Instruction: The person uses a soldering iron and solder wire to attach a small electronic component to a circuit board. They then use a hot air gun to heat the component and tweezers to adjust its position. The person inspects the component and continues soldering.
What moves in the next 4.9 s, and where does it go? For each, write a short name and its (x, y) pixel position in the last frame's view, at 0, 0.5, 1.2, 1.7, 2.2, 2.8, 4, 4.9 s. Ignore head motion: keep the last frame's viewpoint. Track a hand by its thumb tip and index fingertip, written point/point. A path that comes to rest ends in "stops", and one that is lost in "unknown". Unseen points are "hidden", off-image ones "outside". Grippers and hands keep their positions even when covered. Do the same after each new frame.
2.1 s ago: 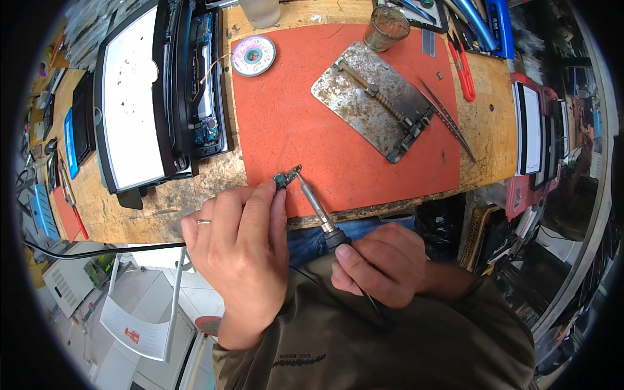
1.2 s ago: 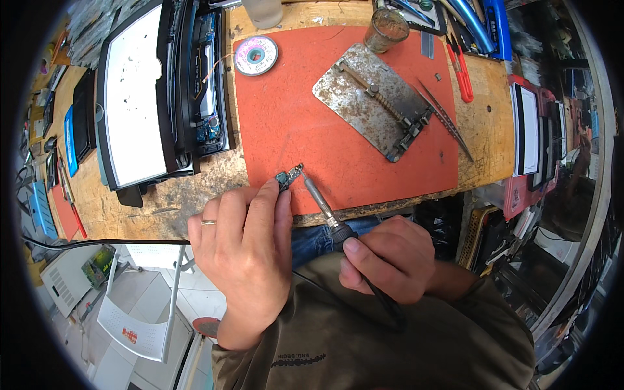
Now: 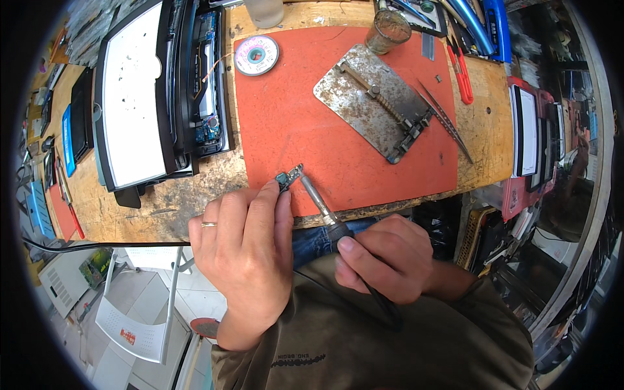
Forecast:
soldering iron: (338, 232) (334, 237) (333, 238) (334, 236) (334, 237) (336, 237) (359, 211) (366, 219)
right hand: (337, 250)/(339, 240) (337, 260)/(340, 245) (336, 259)/(338, 244) (336, 256)/(338, 243) (336, 257)/(338, 243) (336, 258)/(338, 244) (367, 229)/(369, 206) (372, 234)/(375, 213)

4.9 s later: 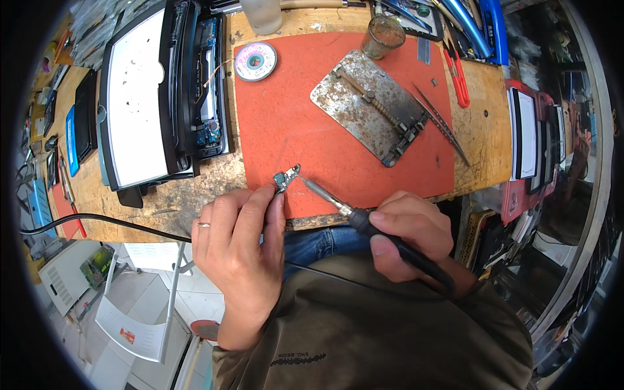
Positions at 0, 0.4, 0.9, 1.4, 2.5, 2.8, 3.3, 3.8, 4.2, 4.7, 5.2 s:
soldering iron: (362, 221) (359, 219) (362, 220) (353, 223) (354, 222) (354, 222) (352, 222) (352, 225) (349, 224) (381, 216) (393, 227)
right hand: (368, 236)/(371, 215) (367, 236)/(371, 216) (369, 237)/(374, 217) (360, 237)/(361, 224) (360, 237)/(359, 223) (359, 236)/(359, 223) (358, 238)/(358, 224) (359, 239)/(358, 227) (356, 238)/(355, 228) (375, 234)/(385, 220) (391, 240)/(398, 229)

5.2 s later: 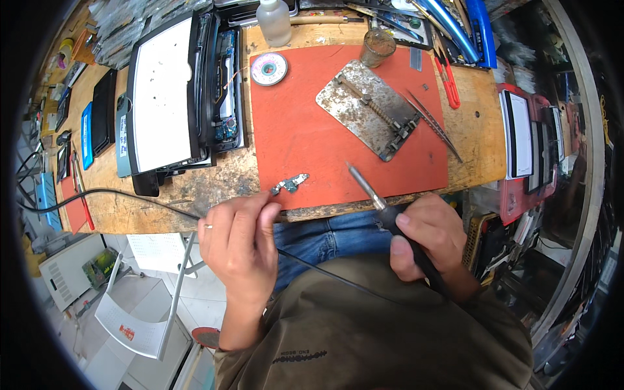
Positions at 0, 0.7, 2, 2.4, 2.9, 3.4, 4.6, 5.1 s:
soldering iron: (391, 217) (364, 183) (360, 185) (361, 185) (363, 185) (431, 173) (508, 128) (508, 128)
metal tweezers: (436, 127) (436, 127) (436, 127) (436, 127) (436, 127) (436, 127) (434, 123) (450, 128)
white and blue solder wire spool: hidden hidden hidden hidden hidden hidden (309, 99) (285, 105)
left hand: (273, 204)/(266, 197) (286, 202)/(278, 194) (288, 207)/(281, 197) (288, 206)/(282, 196) (295, 203)/(275, 183) (286, 200)/(275, 186) (326, 81)/(312, 78) (153, 233)/(163, 239)
right hand: (390, 231)/(395, 217) (368, 218)/(379, 189) (367, 218)/(375, 190) (367, 218)/(376, 191) (365, 218)/(375, 192) (414, 213)/(437, 193) (449, 146)/(454, 135) (464, 136)/(462, 130)

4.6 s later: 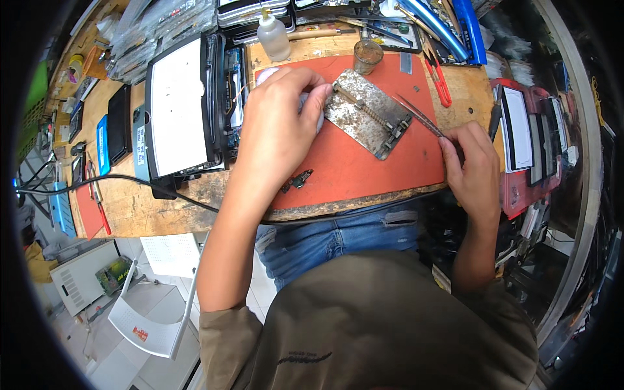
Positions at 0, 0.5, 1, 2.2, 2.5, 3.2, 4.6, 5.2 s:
metal tweezers: (427, 122) (443, 126) (475, 123) (578, 116) (557, 127) (418, 184) (325, 194) (326, 195)
white and blue solder wire spool: (309, 107) (287, 114) stops
black hot air gun: hidden hidden hidden hidden (41, 242) (176, 152) (200, 158) (201, 157)
left hand: (324, 90)/(312, 88) (171, 231)/(180, 237) unknown
right hand: (445, 143)/(450, 132) (459, 133)/(458, 128) (473, 131)/(473, 118) (538, 145)/(549, 120) unknown

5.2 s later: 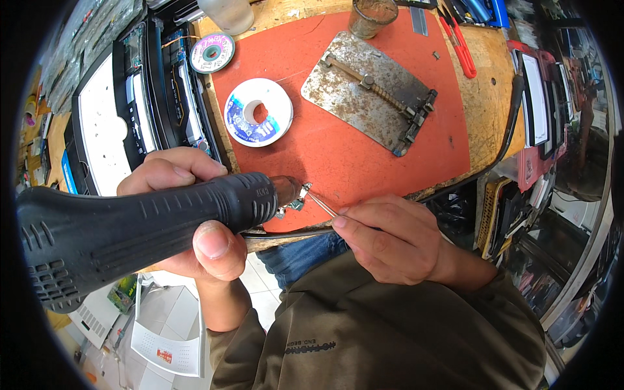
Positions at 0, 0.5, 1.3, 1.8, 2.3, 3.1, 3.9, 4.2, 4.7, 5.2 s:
metal tweezers: (333, 214) (333, 213) (333, 213) (332, 213) (331, 212) (334, 212) (336, 216) (336, 217) (340, 218) (456, 166)
black hot air gun: (151, 226) (153, 226) (153, 225) (153, 225) (152, 227) (93, 357) (100, 353) (100, 354) (101, 359) (106, 374)
right hand: (350, 232)/(341, 219) (350, 234)/(342, 218) (350, 230)/(340, 221) (350, 231)/(340, 220) (351, 230)/(339, 218) (354, 230)/(339, 218) (356, 232)/(344, 224) (356, 233)/(342, 227) (358, 235)/(346, 228) (439, 195)/(472, 165)

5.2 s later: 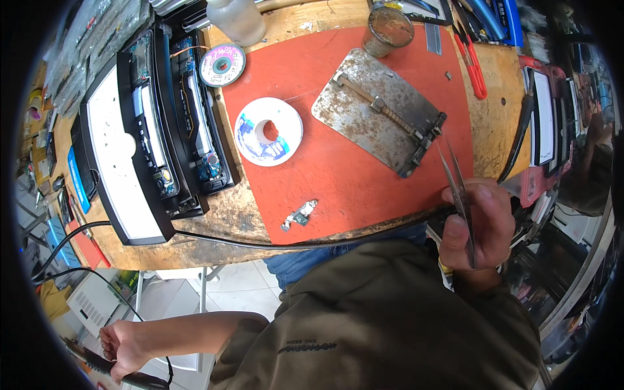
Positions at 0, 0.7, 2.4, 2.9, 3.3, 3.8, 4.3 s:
small circuit board: (299, 215) (299, 215) (346, 192) (332, 206) (313, 226) (258, 279) (237, 299)
metal tweezers: (458, 193) (463, 87) stops
black hot air gun: (105, 366) (118, 385) (107, 373) hidden hidden hidden hidden
left hand: (116, 382)/(106, 361) (119, 387)/(116, 386) (113, 386)/(105, 375) unknown
right hand: (440, 213)/(474, 190) (530, 137)/(541, 118) (355, 214)/(355, 206) (412, 175)/(409, 166) (396, 220)/(420, 230) (332, 266)/(389, 281) (313, 280)/(356, 259)

